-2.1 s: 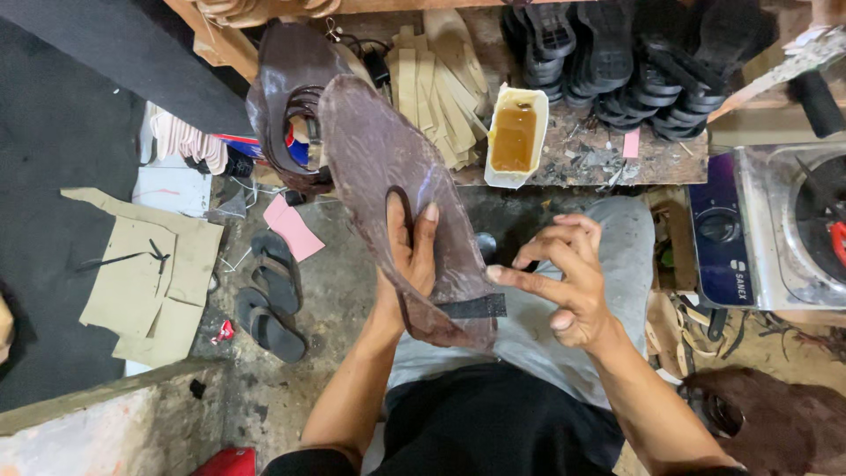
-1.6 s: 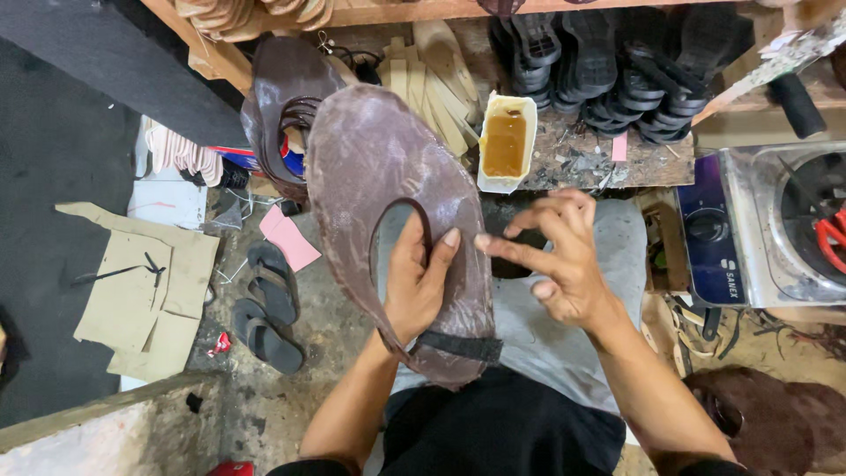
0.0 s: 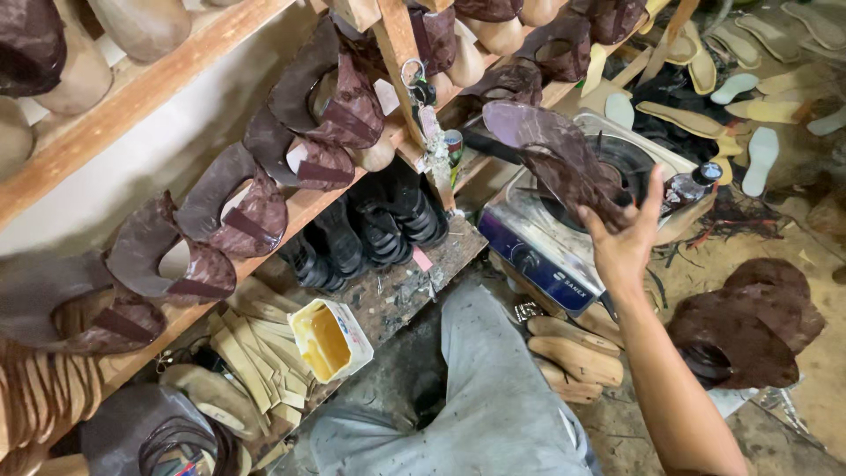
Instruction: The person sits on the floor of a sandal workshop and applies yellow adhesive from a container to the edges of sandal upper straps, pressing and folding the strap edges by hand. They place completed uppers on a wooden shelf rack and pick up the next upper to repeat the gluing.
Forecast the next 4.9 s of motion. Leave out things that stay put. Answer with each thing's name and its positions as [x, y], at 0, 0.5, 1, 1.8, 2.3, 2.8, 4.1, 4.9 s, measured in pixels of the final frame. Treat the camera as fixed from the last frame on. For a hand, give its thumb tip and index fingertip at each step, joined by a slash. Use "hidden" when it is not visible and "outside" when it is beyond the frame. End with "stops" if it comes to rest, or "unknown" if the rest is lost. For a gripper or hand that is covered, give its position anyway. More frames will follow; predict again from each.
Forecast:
brown sandal upper: [562, 159] [478, 117] [462, 121] stops
brown sandal upper: [148, 430] [148, 430] [148, 430] [148, 430] [150, 410] [166, 405] [370, 393] [288, 459]
right hand: [582, 213]/[664, 166] [480, 129]/[527, 69] [483, 211]/[522, 167] [405, 376]/[386, 337] [412, 366]/[392, 329] [419, 361]/[402, 323] [366, 371]/[398, 273] [329, 357]/[324, 312]

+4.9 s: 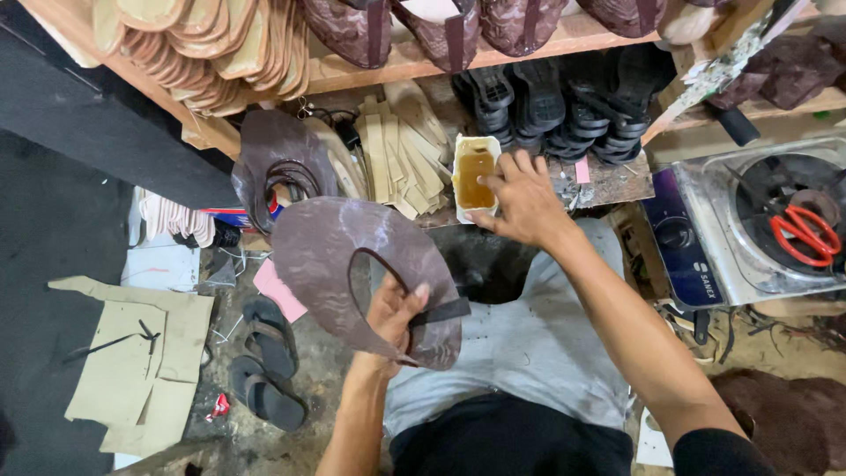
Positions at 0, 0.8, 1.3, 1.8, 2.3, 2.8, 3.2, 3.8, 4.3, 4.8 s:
brown sandal upper: [368, 275] [401, 246] [440, 284] [415, 283] [394, 256] [376, 268] [345, 304] [435, 332] [446, 320] [422, 279]
left hand: [425, 296]/[422, 269] [453, 272]/[459, 257] [442, 259]/[432, 239] [422, 247]/[406, 221] [411, 246]/[397, 220] [431, 276]/[414, 243] [437, 260]/[423, 227] [413, 241]/[410, 210] [438, 250]/[406, 209] [391, 228]/[367, 193]
right hand: [468, 219]/[484, 179] [551, 262]/[478, 232] [551, 283]/[483, 250] [521, 306]/[481, 263] [520, 271]/[490, 236] [447, 198]/[473, 180] [564, 211]/[487, 222] [553, 240]/[478, 238] [515, 277]/[468, 241] [525, 306]/[472, 269]

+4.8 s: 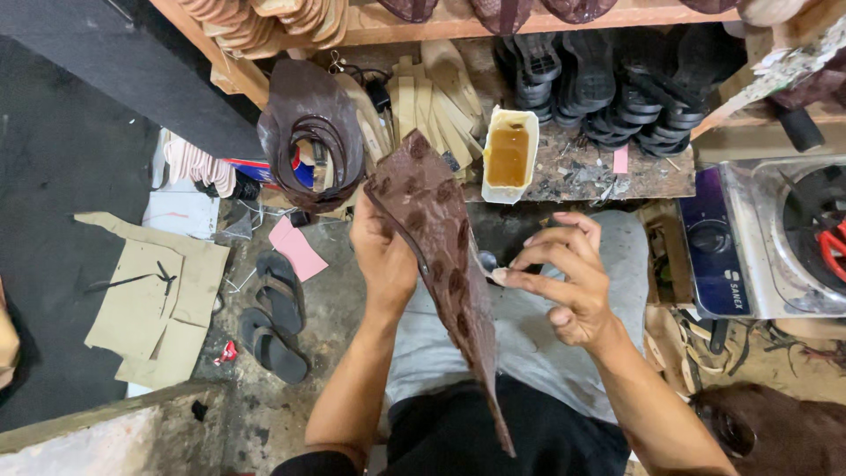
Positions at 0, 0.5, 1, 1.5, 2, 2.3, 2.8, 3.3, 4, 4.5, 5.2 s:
brown sandal upper: [443, 264] [457, 265] [430, 285] [411, 261] [411, 264] [427, 269] [405, 265] [395, 262] [378, 258] [384, 274] [415, 276]
left hand: [419, 211]/[398, 171] [410, 201]/[402, 174] [475, 255]/[489, 240] [447, 247]/[457, 237] [444, 246]/[452, 232] [462, 246]/[471, 225] [445, 234]/[456, 215] [427, 224]/[433, 209] [404, 219]/[407, 195] [434, 260]/[443, 252] [456, 262]/[474, 260]
right hand: [554, 315]/[499, 266] [510, 282]/[532, 192] [482, 248]/[524, 172] [475, 183]/[505, 159] [498, 194]/[507, 188] [555, 217]/[483, 198] [556, 262]/[489, 227] [554, 268]/[493, 220] [537, 268]/[487, 237] [475, 186]/[495, 158] [585, 191]/[487, 220]

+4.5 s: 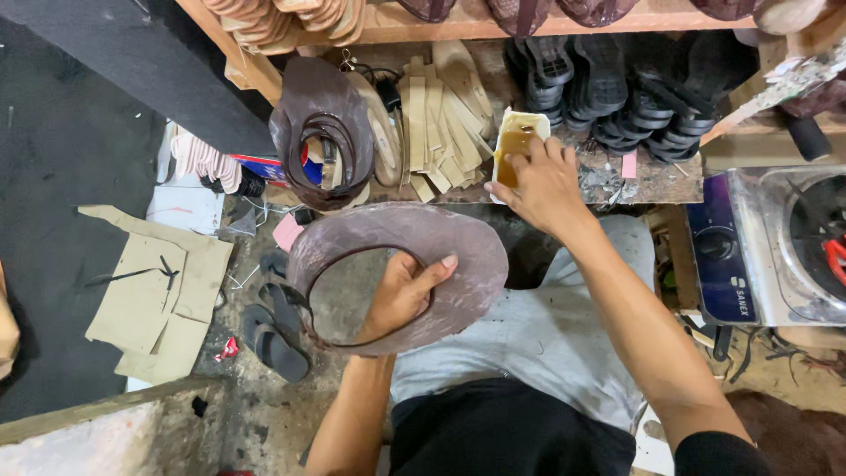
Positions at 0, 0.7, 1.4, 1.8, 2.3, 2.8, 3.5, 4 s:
brown sandal upper: [397, 275] [428, 278] [404, 276] [396, 280] [391, 286] [398, 287] [423, 293] [412, 280]
left hand: [448, 262]/[457, 255] [470, 265]/[488, 263] [447, 255]/[468, 253] [436, 249]/[455, 241] [427, 241]/[448, 231] [431, 261]/[442, 259] [459, 263]/[471, 263] [451, 252]/[461, 251]
right hand: [489, 189]/[509, 161] [609, 196]/[504, 223] [626, 230]/[518, 227] [610, 236]/[515, 216] [577, 266]/[510, 225] [481, 193]/[518, 173] [628, 246]/[519, 234] [594, 289]/[512, 256]

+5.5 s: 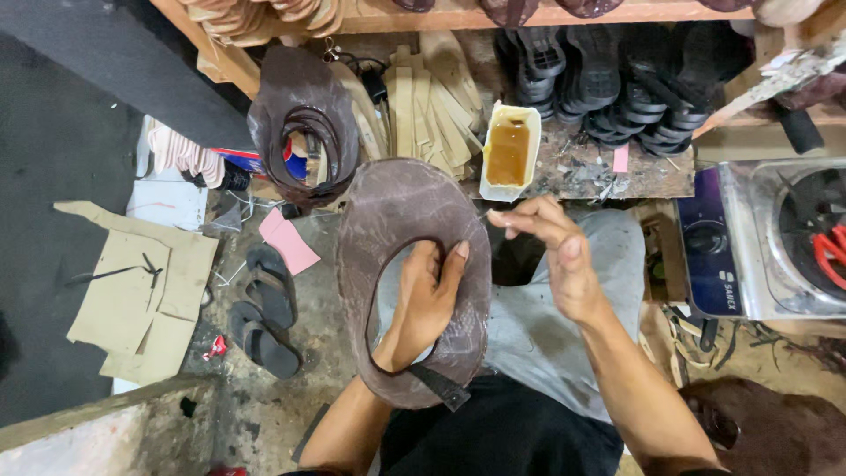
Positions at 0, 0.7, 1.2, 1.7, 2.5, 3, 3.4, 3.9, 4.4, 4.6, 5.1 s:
brown sandal upper: [414, 278] [411, 258] [407, 235] [509, 198] [693, 61] [701, 57] [692, 62] stops
brown sandal upper: [303, 122] [303, 122] [303, 122] [303, 122] [303, 122] [303, 122] [303, 122] [303, 122] [295, 117] [295, 111] [454, 210]
left hand: [464, 249]/[448, 269] [449, 227]/[435, 255] [425, 203]/[430, 216] [486, 213]/[482, 175] [414, 284]/[408, 254] [415, 283]/[410, 253] [402, 278]/[398, 253] [314, 197]/[314, 175] [349, 148]/[333, 135] [325, 123]/[319, 123] [383, 220]/[395, 206]
right hand: [576, 240]/[496, 219] [552, 334]/[491, 278] [550, 368]/[508, 294] [556, 288]/[697, 246] [689, 95]/outside [683, 87]/outside [557, 236]/[609, 204] [516, 256]/[537, 220] [514, 256]/[530, 218] [516, 257]/[533, 219] [545, 250]/[591, 209]

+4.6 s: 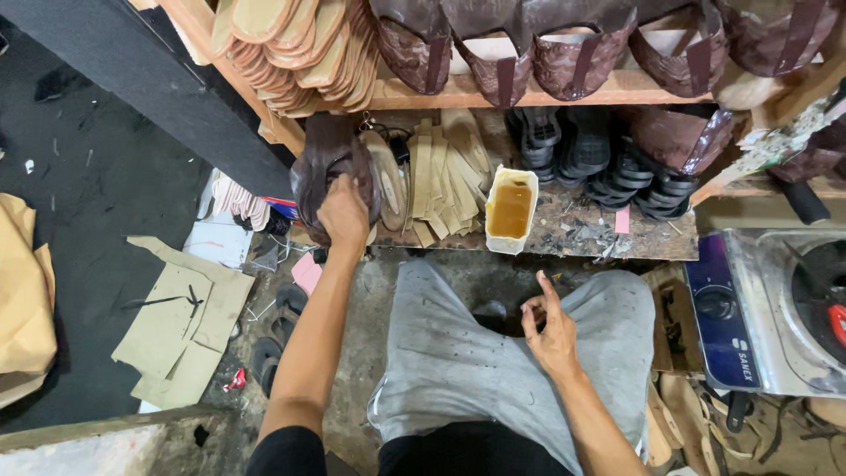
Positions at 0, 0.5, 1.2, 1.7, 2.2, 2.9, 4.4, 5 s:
brown sandal upper: [334, 169] [457, 255] [548, 300] [479, 314] [392, 284] [424, 266] [442, 299] [367, 368]
left hand: [359, 180]/[354, 180] [395, 260]/[407, 249] [445, 290]/[484, 279] [477, 316]/[473, 285] [445, 300]/[443, 279] [437, 291]/[448, 277] [437, 274]/[424, 251] [461, 298]/[460, 275]
right hand: [526, 310]/[543, 274] [548, 302]/[594, 266] [596, 295]/[730, 278] [543, 302]/[604, 208] [477, 239]/[513, 220] [518, 252]/[517, 246] [513, 320]/[498, 289] [518, 301]/[496, 274]

